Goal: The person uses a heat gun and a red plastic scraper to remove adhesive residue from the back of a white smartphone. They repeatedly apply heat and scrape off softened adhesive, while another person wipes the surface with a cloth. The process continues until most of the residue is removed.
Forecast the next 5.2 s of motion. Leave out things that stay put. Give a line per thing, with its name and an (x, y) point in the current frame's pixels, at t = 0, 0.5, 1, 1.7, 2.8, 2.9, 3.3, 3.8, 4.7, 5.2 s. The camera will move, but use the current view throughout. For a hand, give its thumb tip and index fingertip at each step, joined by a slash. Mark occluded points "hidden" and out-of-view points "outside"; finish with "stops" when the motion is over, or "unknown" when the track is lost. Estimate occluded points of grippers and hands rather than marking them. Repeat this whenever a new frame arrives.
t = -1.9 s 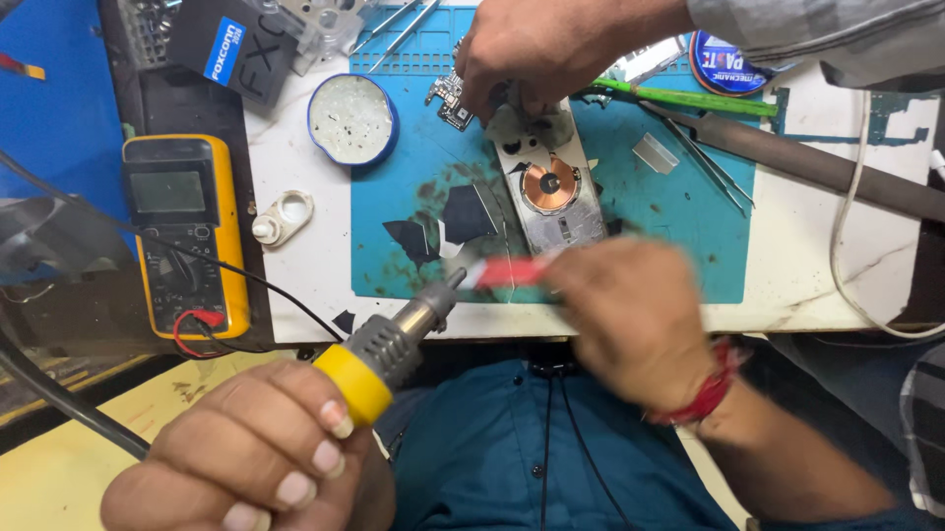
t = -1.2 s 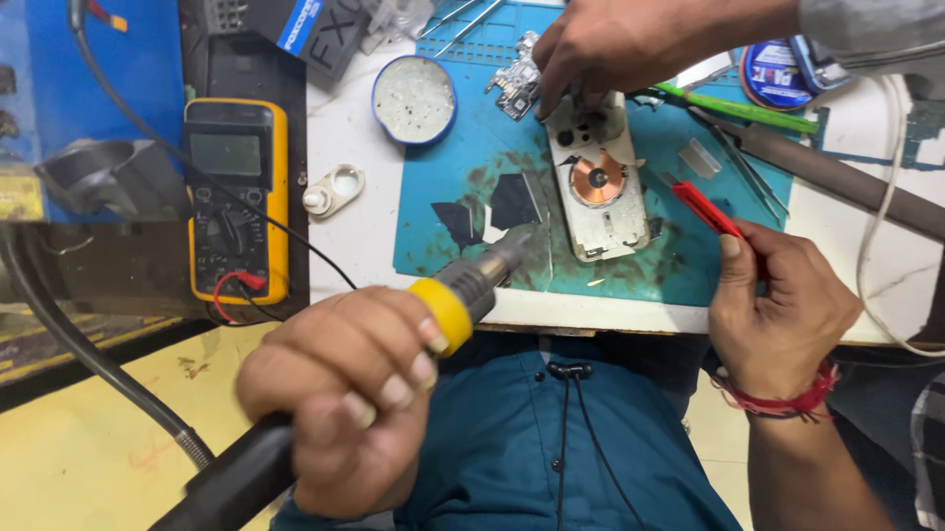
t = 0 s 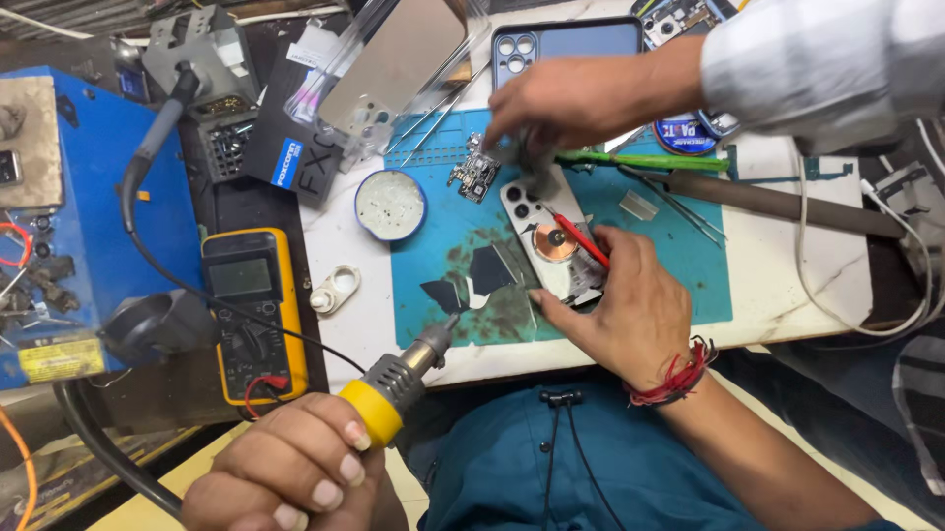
heat gun with yellow collar and black hose: (371, 412) (364, 408) (340, 404) (428, 283) (494, 183) (493, 182) (493, 184) (490, 188) (485, 198) (485, 197)
red plastic scraper knife: (583, 240) (614, 228) (491, 231) (655, 262) (612, 242) stops
white smartphone with exposed copper coil: (554, 239) (572, 252) (590, 235) (575, 244) stops
left hand: (259, 516)/(289, 502) (253, 511)/(283, 500) (199, 518)/(248, 501) (380, 309)/(358, 339) (559, 139)/(524, 197) (556, 139)/(522, 196) (553, 144)/(520, 200) (547, 145)/(523, 196) (541, 149)/(518, 196) (537, 149)/(518, 194)
right hand: (539, 296)/(601, 226) (620, 280)/(611, 204) (492, 273)/(506, 211) (649, 283)/(659, 257) (623, 264)/(622, 237) stops

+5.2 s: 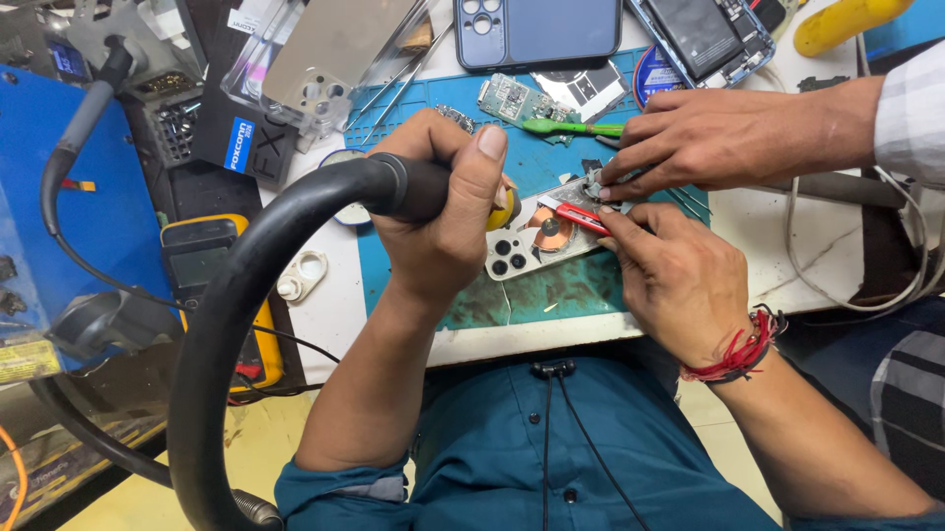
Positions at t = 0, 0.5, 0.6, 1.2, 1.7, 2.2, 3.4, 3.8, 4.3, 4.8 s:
heat gun with yellow collar and black hose: (440, 192) (441, 194) (442, 195) (443, 195) (443, 198) (440, 201) (429, 205) (427, 226) (411, 239) (389, 252)
red plastic scraper knife: (588, 221) (589, 222) (589, 222) (588, 222) (588, 222) (583, 219) (575, 226) (576, 229) (563, 242) (556, 249)
left hand: (494, 135)/(477, 186) (495, 137)/(479, 185) (495, 137)/(479, 185) (495, 137)/(479, 185) (495, 139)/(479, 187) (490, 142)/(475, 189) (474, 146)/(465, 201) (446, 168)/(447, 219) (428, 180)/(427, 230) (394, 201)/(402, 244)
right hand: (606, 245)/(601, 216) (608, 245)/(599, 218) (608, 246)/(599, 216) (605, 247)/(599, 218) (609, 246)/(600, 215) (617, 243)/(596, 216) (595, 250)/(591, 222) (594, 255)/(594, 225) (580, 266)/(580, 238) (573, 273)/(572, 245)

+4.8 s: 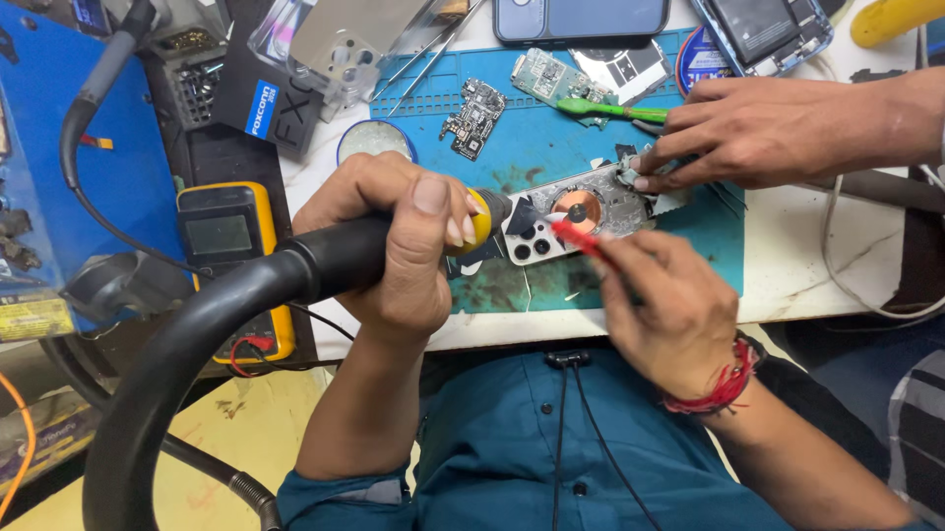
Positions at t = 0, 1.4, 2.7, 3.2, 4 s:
red plastic scraper knife: (583, 240) (577, 222) (572, 221) stops
left hand: (426, 181)/(430, 228) (450, 161)/(449, 212) (427, 178)/(432, 225) (432, 174)/(436, 225) (417, 183)/(420, 229)
right hand: (599, 267)/(601, 237) (592, 240)/(593, 214) (589, 241)/(591, 214) (597, 235)/(588, 208) (588, 241)/(586, 213)

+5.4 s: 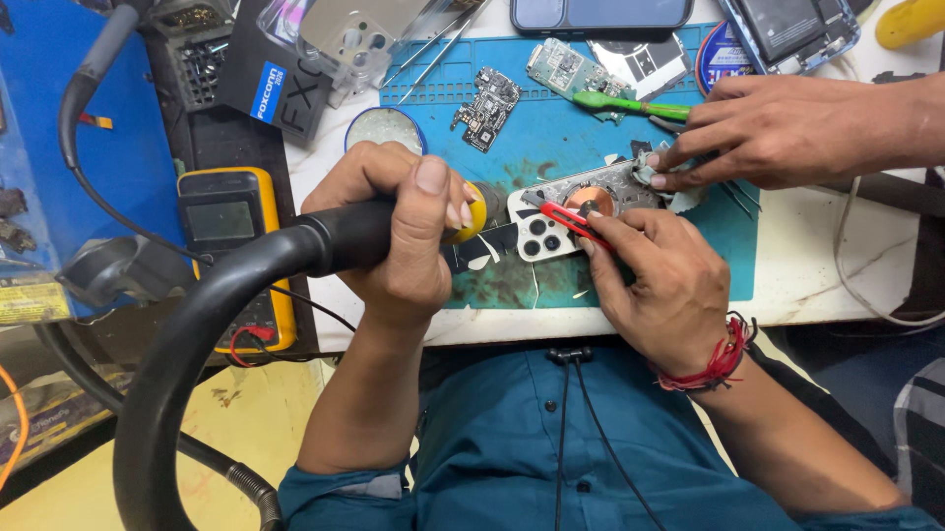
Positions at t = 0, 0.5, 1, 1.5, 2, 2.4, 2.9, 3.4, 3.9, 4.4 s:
heat gun with yellow collar and black hose: (411, 226) (412, 227) (422, 227) (366, 265) (340, 275) (343, 280) (345, 280) (355, 283) (422, 253) (430, 236)
red plastic scraper knife: (576, 226) (575, 226) (555, 230) (575, 234) (572, 220) (553, 231) (588, 227) (584, 220) (588, 215) (589, 212)
left hand: (428, 164)/(429, 213) (432, 168)/(432, 216) (438, 166)/(442, 212) (361, 223)/(370, 250) (330, 238)/(340, 259) (333, 243)/(340, 262) (334, 245)/(339, 269) (343, 244)/(351, 269) (424, 202)/(428, 239) (434, 184)/(438, 223)
right hand: (588, 246)/(595, 217) (587, 251)/(595, 223) (570, 260)/(572, 229) (589, 257)/(590, 229) (586, 249)/(591, 220) (570, 257)/(570, 229) (609, 258)/(611, 224) (615, 245)/(606, 213) (621, 236)/(607, 208) (623, 234)/(607, 206)

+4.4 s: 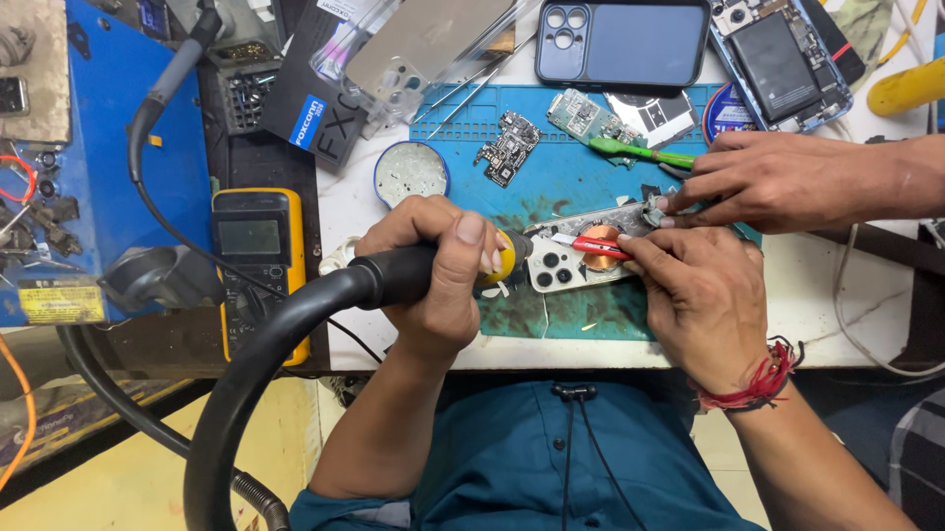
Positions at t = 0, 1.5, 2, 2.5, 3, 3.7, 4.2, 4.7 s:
heat gun with yellow collar and black hose: (461, 265) (354, 320) (385, 325) (398, 311) (444, 271) (412, 281) (339, 316) (402, 344)
red plastic scraper knife: (604, 248) (539, 280) (584, 222) (569, 202) (569, 207) (575, 220) (554, 307) (650, 316)
left hand: (468, 218)/(468, 253) (326, 295)/(339, 323) (368, 290)/(375, 312) (396, 275)/(406, 308) (458, 225)/(459, 260) (413, 238)/(421, 269) (314, 283)/(329, 306) (392, 314)/(396, 336)
right hand: (636, 270)/(622, 243) (586, 311)/(566, 275) (642, 238)/(612, 204) (632, 186)/(577, 172) (624, 193)/(567, 178) (632, 200)/(571, 186) (621, 332)/(578, 299) (656, 336)/(669, 297)

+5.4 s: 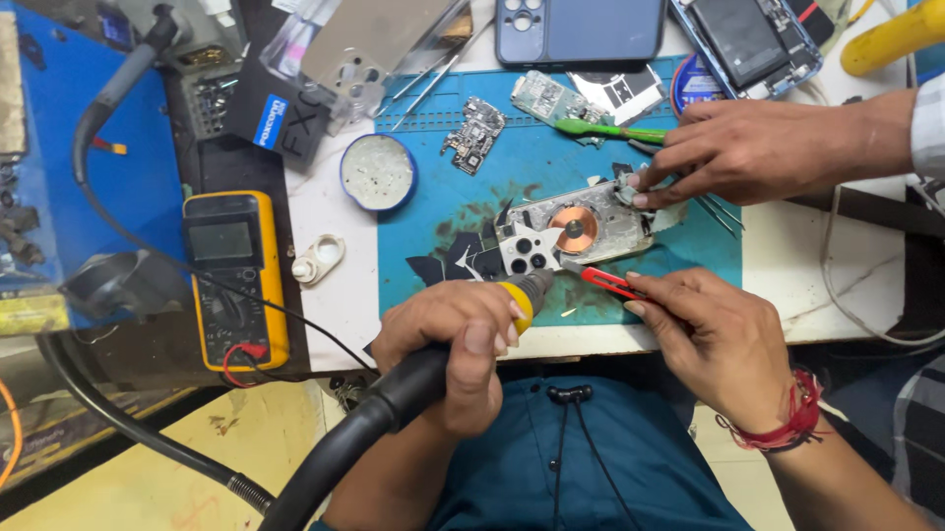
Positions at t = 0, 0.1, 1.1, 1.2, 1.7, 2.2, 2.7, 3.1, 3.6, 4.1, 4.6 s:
heat gun with yellow collar and black hose: (480, 332) (483, 334) (450, 394) (444, 405) (423, 432) (452, 395) (495, 342) (491, 337) (491, 343) (486, 349) (467, 350)
red plastic scraper knife: (617, 286) (616, 284) (610, 280) (605, 282) (609, 269) (610, 268) (605, 271) (611, 270) (604, 270) stops
left hand: (479, 324)/(479, 344) (480, 332)/(480, 349) (432, 415)/(437, 423) (426, 426)/(430, 427) (405, 447)/(410, 447) (445, 402)/(444, 412) (505, 354)/(498, 369) (503, 359)/(492, 374) (503, 365)/(495, 382) (496, 371)/(486, 382) (468, 373)/(464, 381)
right hand: (635, 306)/(632, 277) (635, 306)/(632, 277) (627, 301)/(627, 276) (623, 301)/(624, 277) (622, 283)/(626, 267) (630, 285)/(628, 259) (628, 287)/(623, 263) (630, 290)/(630, 265) (642, 297)/(623, 265) (626, 290)/(617, 261) (624, 289)/(618, 264)

